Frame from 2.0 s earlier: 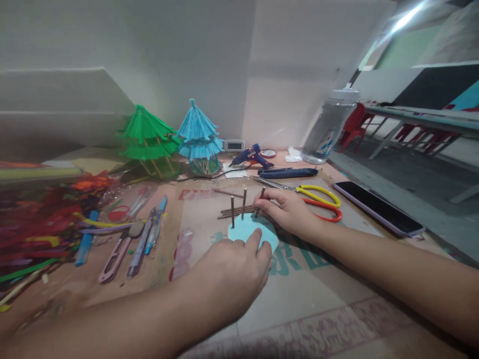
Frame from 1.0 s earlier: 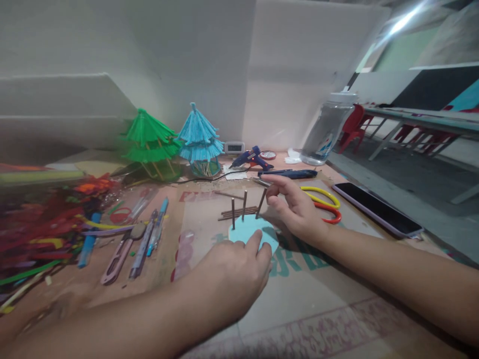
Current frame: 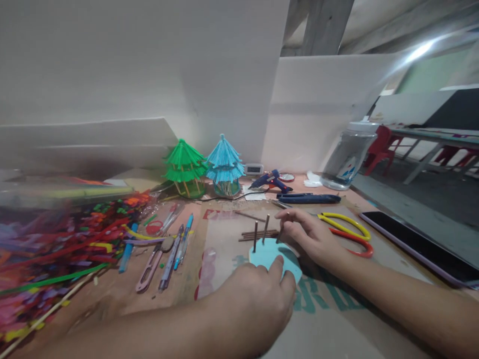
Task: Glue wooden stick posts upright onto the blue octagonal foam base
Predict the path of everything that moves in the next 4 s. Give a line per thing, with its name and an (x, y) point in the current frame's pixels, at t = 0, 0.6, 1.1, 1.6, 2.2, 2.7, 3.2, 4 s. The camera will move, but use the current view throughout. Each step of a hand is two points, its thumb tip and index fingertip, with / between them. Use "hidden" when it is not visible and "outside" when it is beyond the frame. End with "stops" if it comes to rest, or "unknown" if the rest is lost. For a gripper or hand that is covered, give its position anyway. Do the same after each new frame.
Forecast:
right hand: (282, 223)/(276, 220) (279, 225)/(276, 229) (276, 227)/(279, 236) (276, 228)/(278, 237) (294, 221)/(285, 213) (280, 224)/(276, 224) (277, 226)/(279, 236) (277, 227)/(277, 234)

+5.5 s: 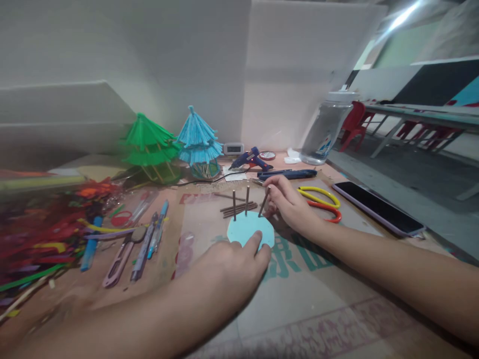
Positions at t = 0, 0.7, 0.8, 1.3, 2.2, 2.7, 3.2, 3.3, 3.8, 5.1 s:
right hand: (267, 184)/(264, 187) (258, 208)/(256, 206) (257, 208)/(257, 208) (257, 207)/(259, 211) (256, 208)/(255, 193) (269, 199)/(262, 186) (267, 196)/(259, 186) (265, 198)/(257, 191) (259, 198)/(259, 202) (265, 200)/(255, 183)

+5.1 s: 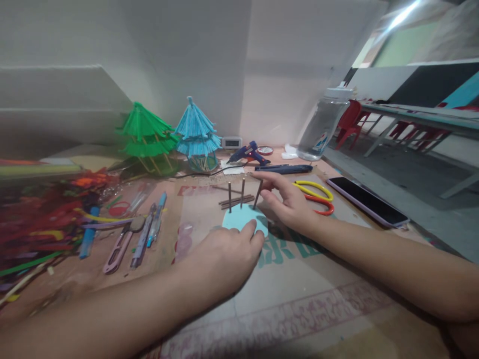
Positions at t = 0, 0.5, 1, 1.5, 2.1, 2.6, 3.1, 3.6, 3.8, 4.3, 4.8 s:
blue octagonal foam base: (245, 222) (245, 222) (247, 223) (260, 225) (258, 232) (259, 232) (244, 229) (242, 230) (242, 230) (242, 236) (241, 237)
brown wooden stick post: (257, 194) (257, 195) (257, 194) (253, 191) (259, 196) (260, 197) (262, 203) stops
left hand: (247, 249)/(253, 244) (247, 249)/(252, 243) (237, 240)/(225, 240) (250, 265)/(242, 257) (235, 241)/(219, 233) (244, 218)/(235, 211) (238, 205)/(238, 195) (242, 205)/(245, 196) (241, 204)/(244, 199) (242, 205)/(242, 206) (234, 200)/(231, 205)
right hand: (263, 192)/(253, 176) (257, 188)/(252, 186) (270, 171)/(263, 175) (268, 173)/(259, 176) (266, 178)/(258, 178) (262, 185)/(255, 183) (251, 197)/(248, 188) (247, 201)/(245, 192) (247, 203)/(244, 191) (246, 210)/(243, 198) (251, 208)/(249, 206)

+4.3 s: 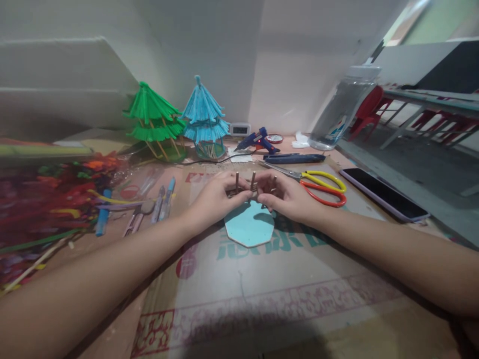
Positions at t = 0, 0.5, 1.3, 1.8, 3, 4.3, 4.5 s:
blue octagonal foam base: (250, 222) (250, 224) (252, 216) (251, 217) (252, 216) (255, 212) (255, 211)
brown wooden stick post: (271, 192) (270, 192) (268, 185) (269, 184) (269, 184) (271, 180) (271, 179)
left hand: (251, 193)/(250, 194) (243, 187)/(240, 192) (241, 185)/(242, 181) (242, 181)/(239, 181) (245, 183)/(243, 181) stops
right hand: (256, 197)/(252, 185) (260, 195)/(258, 194) (260, 189)/(260, 187) (258, 187)/(262, 189) (256, 189)/(262, 191) (261, 182)/(265, 182) (261, 183)/(263, 183)

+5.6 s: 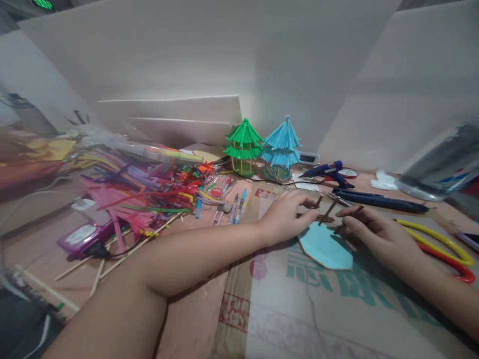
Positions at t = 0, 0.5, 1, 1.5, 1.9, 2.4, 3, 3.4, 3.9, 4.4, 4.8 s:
brown wooden stick post: (351, 217) (352, 219) (349, 219) (348, 221) (350, 219) (350, 218) (340, 222) (339, 219) (351, 221) (358, 222) (348, 219)
left hand: (318, 212)/(317, 209) (318, 213)/(316, 211) (314, 210)/(315, 209) (312, 212)/(313, 211) (312, 211)/(312, 210) (342, 270)/(331, 263) (330, 278)/(314, 262) (317, 266)/(313, 260) (327, 274)/(317, 263) (331, 274)/(320, 266) (331, 237)/(300, 235)
right hand: (340, 216)/(338, 217) (340, 217)/(338, 220) (340, 219)/(336, 222) (337, 220)/(337, 224) (341, 218)/(337, 219) (369, 200)/(352, 209) (330, 222)/(323, 220) (341, 222)/(337, 220) (367, 211)/(357, 208) (364, 226)/(356, 200) (350, 219)/(345, 216)

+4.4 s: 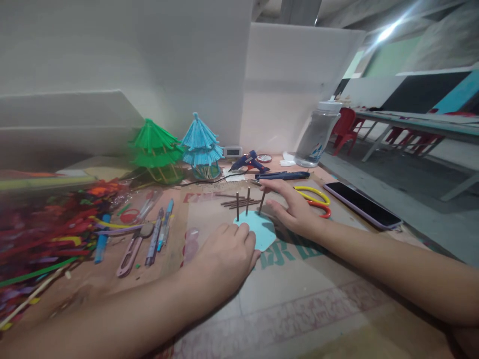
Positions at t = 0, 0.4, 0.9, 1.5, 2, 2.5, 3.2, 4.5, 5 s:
blue octagonal foam base: (254, 230) (254, 230) (252, 229) (250, 229) (245, 230) (245, 231) (246, 233) (240, 242) (240, 242)
brown wooden stick post: (262, 201) (261, 199) (259, 199) (248, 198) stops
left hand: (256, 253)/(249, 249) (247, 222)/(225, 230) (240, 211)/(236, 215) (221, 191)/(230, 195) (236, 207)/(237, 208) (235, 206)/(234, 211) (234, 201)/(233, 211) (233, 213)/(230, 218) (230, 210)/(224, 216)
right hand: (268, 202)/(259, 183) (262, 199)/(260, 197) (257, 210)/(255, 198) (260, 257)/(251, 240) (260, 253)/(257, 241) (261, 247)/(257, 241) (262, 234)/(255, 232) (262, 240)/(254, 240) (262, 241)/(254, 240)

